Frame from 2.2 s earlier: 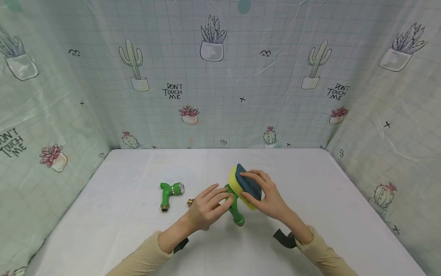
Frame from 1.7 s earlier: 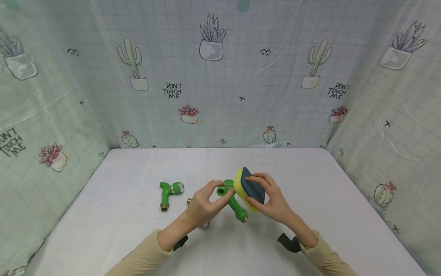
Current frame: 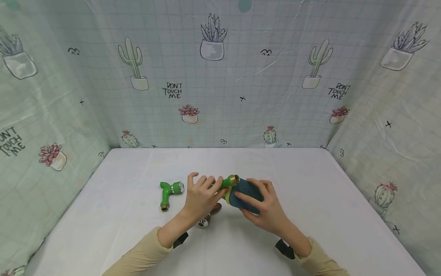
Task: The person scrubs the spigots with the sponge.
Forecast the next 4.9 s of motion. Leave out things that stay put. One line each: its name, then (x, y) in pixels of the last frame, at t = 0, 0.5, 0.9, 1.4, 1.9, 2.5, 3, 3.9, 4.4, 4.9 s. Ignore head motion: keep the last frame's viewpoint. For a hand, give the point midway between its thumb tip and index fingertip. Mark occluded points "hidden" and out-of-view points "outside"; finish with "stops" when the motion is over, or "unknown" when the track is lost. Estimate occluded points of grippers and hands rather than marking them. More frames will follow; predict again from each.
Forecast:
yellow and blue sponge: (245, 196) (243, 197) (242, 198) (245, 194) (248, 188) (248, 194) (248, 192) (243, 205) (246, 200) (269, 192)
green spigot: (225, 184) (223, 181) (221, 179) (220, 182) (219, 184) (218, 190) (219, 192) (218, 203) (217, 196) (225, 188)
left hand: (223, 185) (222, 180) (221, 179) (222, 182) (220, 180) (217, 185) (219, 187) (220, 198) (218, 190) (219, 177)
right hand: (236, 203) (235, 207) (234, 208) (237, 201) (242, 197) (242, 204) (244, 203) (238, 215) (242, 210) (265, 201)

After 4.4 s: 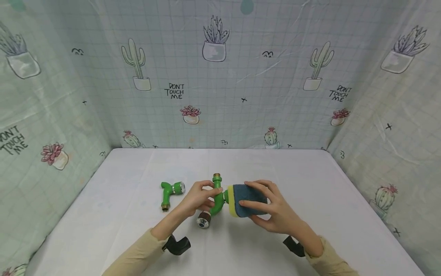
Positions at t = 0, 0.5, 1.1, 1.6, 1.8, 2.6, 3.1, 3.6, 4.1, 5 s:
yellow and blue sponge: (247, 201) (270, 193) (275, 194) (278, 192) (277, 192) (275, 193) (272, 194) (270, 196) (266, 201) (264, 202)
green spigot: (218, 196) (230, 187) (233, 184) (243, 185) (244, 183) stops
left hand: (219, 191) (220, 178) (225, 174) (234, 179) (237, 178) (225, 179) (211, 183) (209, 214) stops
right hand: (243, 211) (266, 202) (270, 200) (272, 199) (272, 199) (269, 200) (267, 200) (264, 202) (260, 207) (257, 210)

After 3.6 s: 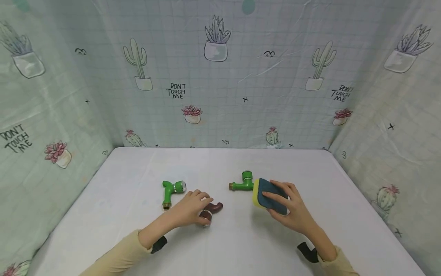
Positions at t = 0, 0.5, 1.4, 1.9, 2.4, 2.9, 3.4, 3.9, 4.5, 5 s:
yellow and blue sponge: (270, 196) (266, 200) (265, 202) (265, 201) (251, 202) (243, 203) (239, 200) (241, 199) (254, 195) (256, 192)
brown spigot: (209, 211) (209, 212) (208, 212) (212, 199) (219, 192) (223, 195) (223, 186) (222, 191) stops
left hand: (209, 213) (209, 216) (208, 216) (212, 201) (219, 194) (224, 197) (226, 197) (225, 197) (221, 196) (219, 194)
right hand: (265, 202) (260, 207) (258, 209) (257, 208) (245, 211) (237, 213) (233, 210) (237, 207) (248, 204) (249, 200)

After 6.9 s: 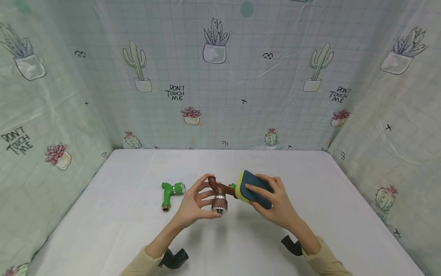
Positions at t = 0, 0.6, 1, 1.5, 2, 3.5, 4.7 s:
yellow and blue sponge: (254, 189) (251, 189) (246, 191) (243, 195) (252, 194) (258, 197) (256, 193)
brown spigot: (220, 193) (219, 191) (221, 192) (219, 191) (222, 192) (218, 189) (225, 203)
left hand: (215, 195) (214, 193) (217, 193) (218, 194) (217, 193) (213, 188) (224, 209)
right hand: (246, 195) (242, 196) (237, 198) (236, 203) (244, 204) (251, 205) (249, 202)

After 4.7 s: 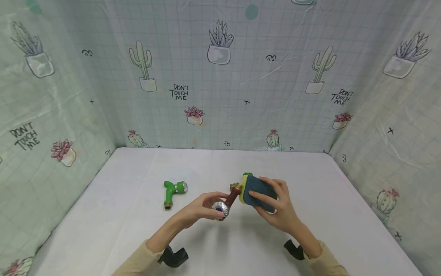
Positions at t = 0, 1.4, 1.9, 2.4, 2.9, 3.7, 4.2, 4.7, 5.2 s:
yellow and blue sponge: (258, 192) (250, 195) (247, 190) (245, 191) (250, 199) (245, 201) (239, 197) (246, 197) (248, 193)
left hand: (226, 208) (227, 202) (231, 205) (230, 204) (224, 196) stops
right hand: (251, 201) (243, 204) (242, 195) (241, 197) (245, 205) (240, 209) (236, 205) (241, 205) (241, 201)

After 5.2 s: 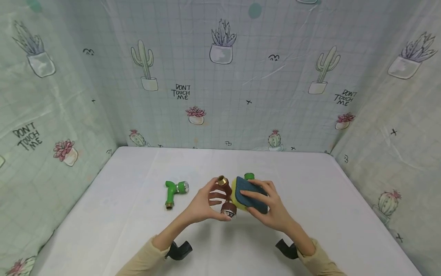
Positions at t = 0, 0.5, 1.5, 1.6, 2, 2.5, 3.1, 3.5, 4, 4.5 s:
brown spigot: (227, 197) (225, 194) (221, 181) (221, 180) (223, 179) (226, 184) (229, 193) (228, 193) (229, 196) (231, 198)
left hand: (228, 199) (228, 194) (217, 183) (216, 182) (217, 181) (219, 192) (227, 198) (226, 199) (228, 203) (231, 204)
right hand: (242, 202) (233, 198) (243, 194) (243, 196) (239, 201) (242, 202) (244, 207) (245, 207) (239, 203) (242, 198)

